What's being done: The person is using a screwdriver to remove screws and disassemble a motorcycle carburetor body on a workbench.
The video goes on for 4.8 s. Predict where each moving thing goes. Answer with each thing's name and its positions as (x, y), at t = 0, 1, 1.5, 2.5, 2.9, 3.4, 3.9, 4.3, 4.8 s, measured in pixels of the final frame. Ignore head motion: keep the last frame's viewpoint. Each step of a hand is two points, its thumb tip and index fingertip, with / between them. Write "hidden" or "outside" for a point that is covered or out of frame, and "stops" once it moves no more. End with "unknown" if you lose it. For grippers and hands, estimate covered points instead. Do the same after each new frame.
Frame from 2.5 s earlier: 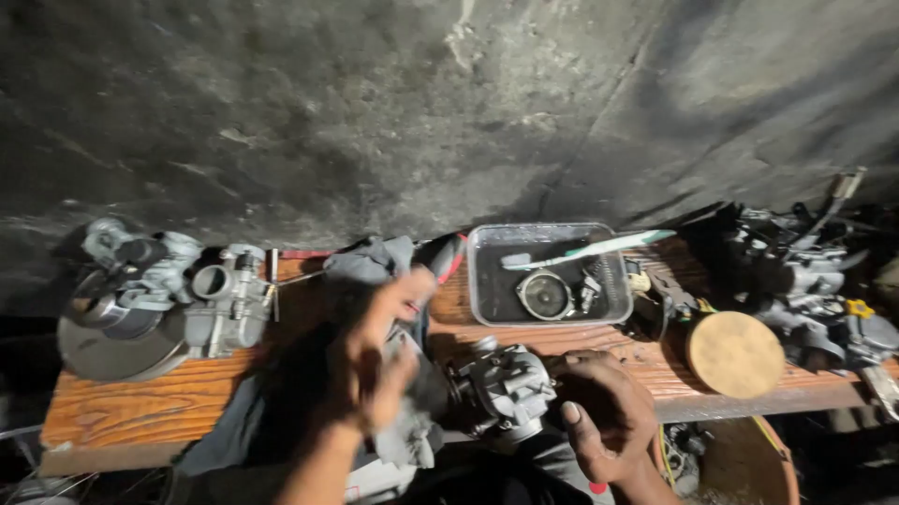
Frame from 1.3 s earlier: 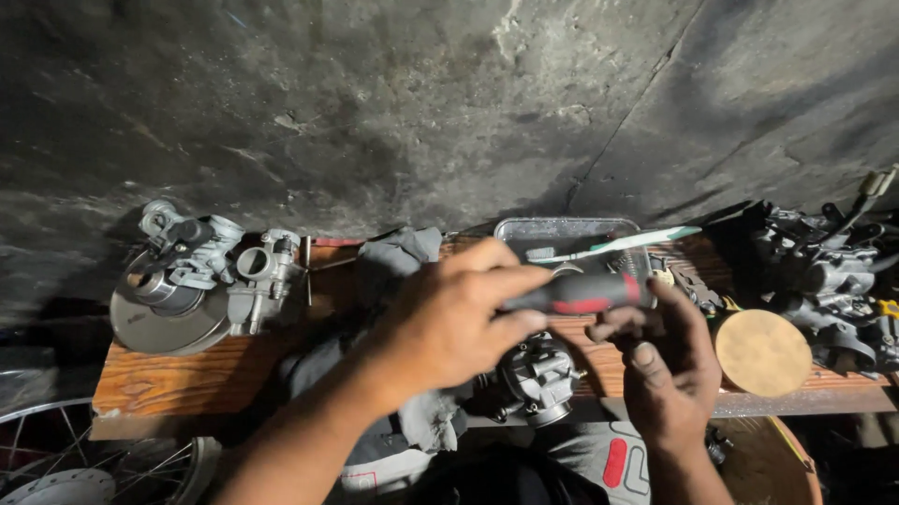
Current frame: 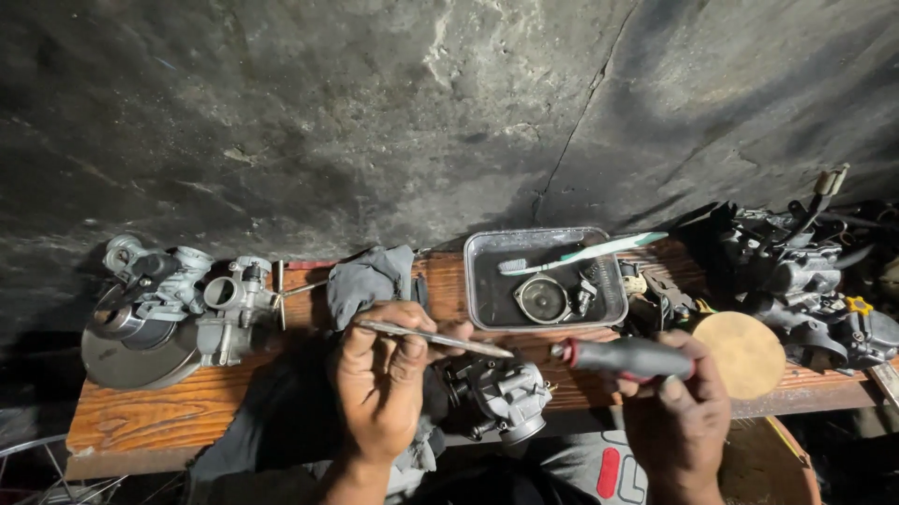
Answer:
black and red screwdriver handle: (628, 359) (670, 432) (700, 442) (739, 423) (781, 376) (752, 346) (730, 315) (700, 301) (698, 304)
metal screwdriver shaft: (435, 338) (505, 439) (544, 455) (584, 439) (625, 391) (604, 377) (605, 361) (582, 353) (575, 359)
silver carburetor body: (506, 397) (506, 397) (506, 397) (506, 397) (507, 384) (482, 380) (487, 361) (494, 352) (498, 357)
left hand: (421, 343)/(418, 328) (490, 445)/(476, 435) (514, 468)/(503, 441) (550, 453)/(514, 406) (550, 427)/(492, 342) (495, 415)/(482, 339) (511, 392)/(492, 335) (523, 380)/(504, 327) (528, 389)/(509, 329)
right hand: (665, 384)/(663, 341) (714, 465)/(725, 407) (762, 468)/(738, 405) (725, 438)/(700, 390) (765, 397)/(770, 332) (710, 360)/(723, 302) (697, 331)/(822, 281) (672, 321)/(775, 264) (662, 327)/(771, 262)

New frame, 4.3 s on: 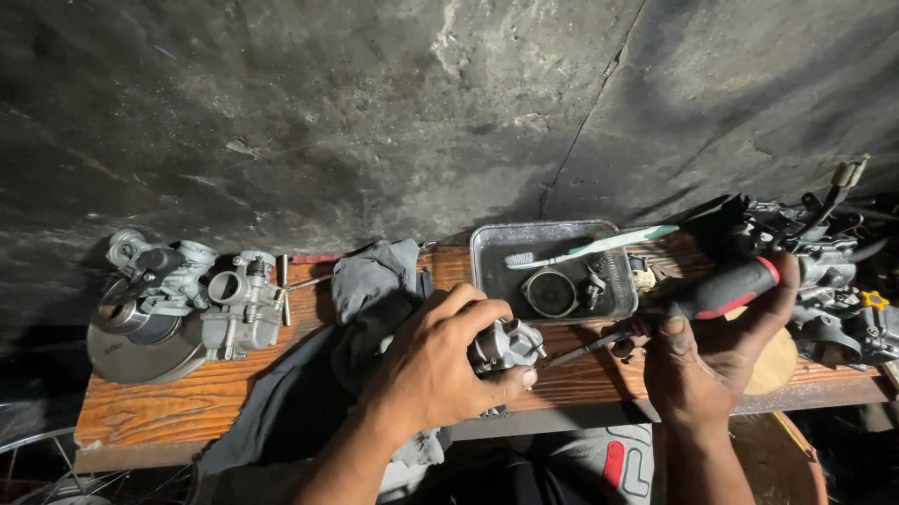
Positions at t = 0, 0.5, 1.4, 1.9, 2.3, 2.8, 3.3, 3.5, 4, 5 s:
black and red screwdriver handle: (714, 296) (711, 299) (722, 327) (724, 331) (735, 348) (725, 334) (687, 350) (670, 356) (666, 368) (668, 372)
metal screwdriver shaft: (590, 348) (583, 354) (590, 367) (595, 367) (598, 374) (597, 370) (572, 385) (556, 392) (558, 393) (562, 397)
silver carburetor body: (500, 348) (504, 353) (513, 358) (511, 364) (512, 367) (512, 365) (494, 378) stops
left hand: (530, 376)/(510, 323) (535, 385)/(515, 324) (539, 392)/(527, 322) (533, 396)/(530, 322) (535, 398)/(534, 319) (537, 399)/(534, 314) (518, 411)/(519, 323) (509, 415)/(514, 344) (514, 411)/(519, 336) (515, 416)/(516, 345)
right hand: (682, 316)/(790, 257) (672, 322)/(785, 256) (733, 340)/(794, 282) (767, 364)/(802, 276) (768, 383)/(808, 294) (766, 360)/(796, 270) (714, 376)/(743, 289) (684, 371)/(704, 315) (696, 372)/(688, 339) (700, 383)/(694, 323)

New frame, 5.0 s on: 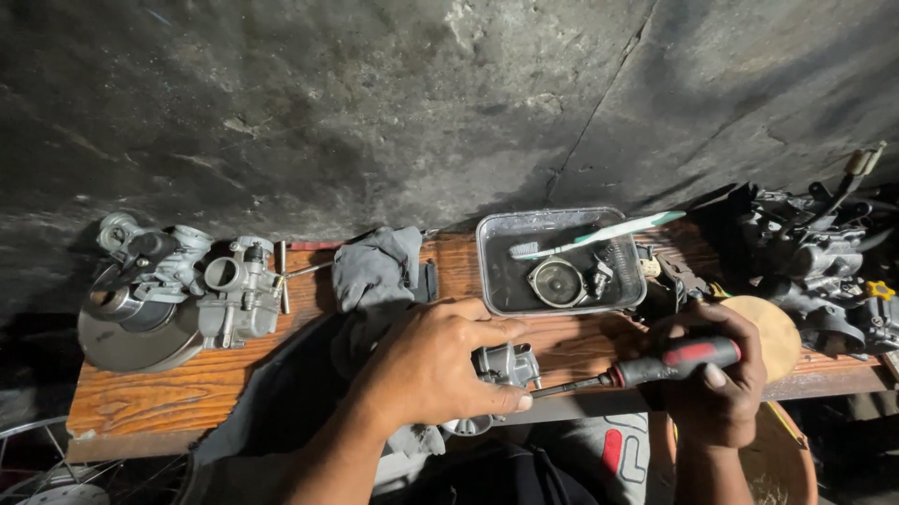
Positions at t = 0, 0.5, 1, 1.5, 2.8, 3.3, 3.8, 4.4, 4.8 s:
left hand: (525, 405)/(524, 333) (525, 407)/(527, 337) (525, 405)/(527, 334) (525, 407)/(528, 331) (501, 407)/(513, 343) stops
right hand: (710, 372)/(704, 311) (705, 368)/(709, 309) (699, 371)/(713, 306) (706, 372)/(706, 310) (721, 380)/(706, 319) (707, 373)/(701, 324) stops

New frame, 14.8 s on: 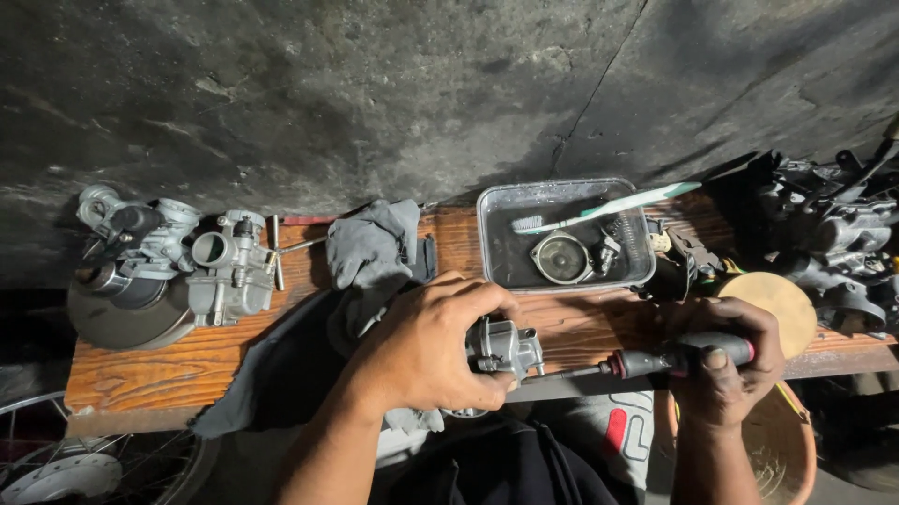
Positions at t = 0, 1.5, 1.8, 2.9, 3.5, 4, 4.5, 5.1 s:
right hand: (714, 356)/(715, 312) (713, 364)/(726, 296) (713, 358)/(723, 311) (716, 357)/(716, 303) (713, 367)/(718, 300) (720, 369)/(717, 304) (711, 356)/(714, 310) (709, 355)/(712, 316)

